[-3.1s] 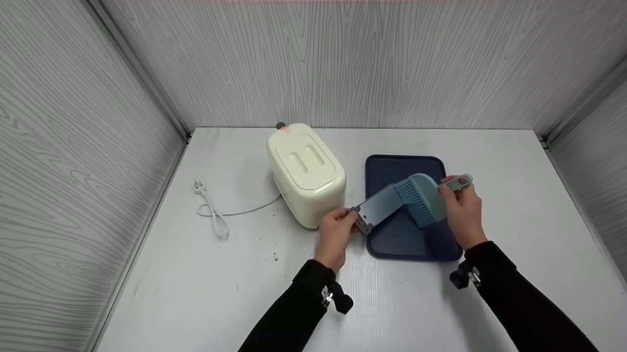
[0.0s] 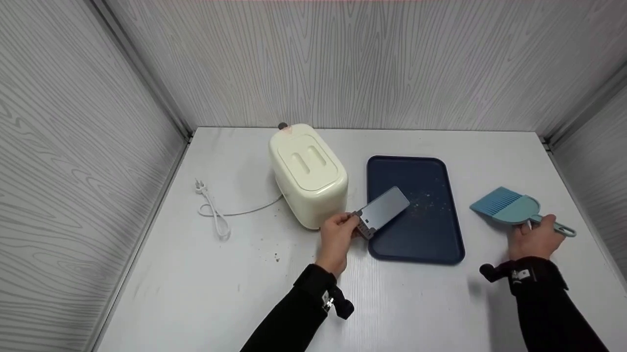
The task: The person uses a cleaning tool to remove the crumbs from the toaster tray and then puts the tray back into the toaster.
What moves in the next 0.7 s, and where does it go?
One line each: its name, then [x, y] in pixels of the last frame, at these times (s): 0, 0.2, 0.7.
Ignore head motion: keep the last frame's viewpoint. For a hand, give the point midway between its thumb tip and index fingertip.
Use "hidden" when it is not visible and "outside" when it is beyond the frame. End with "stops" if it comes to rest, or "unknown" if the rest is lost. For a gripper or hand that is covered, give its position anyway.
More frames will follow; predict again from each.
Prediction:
teal hand brush: [515, 209] [509, 206] [502, 205]
right hand: [544, 212] [533, 215] [517, 220]

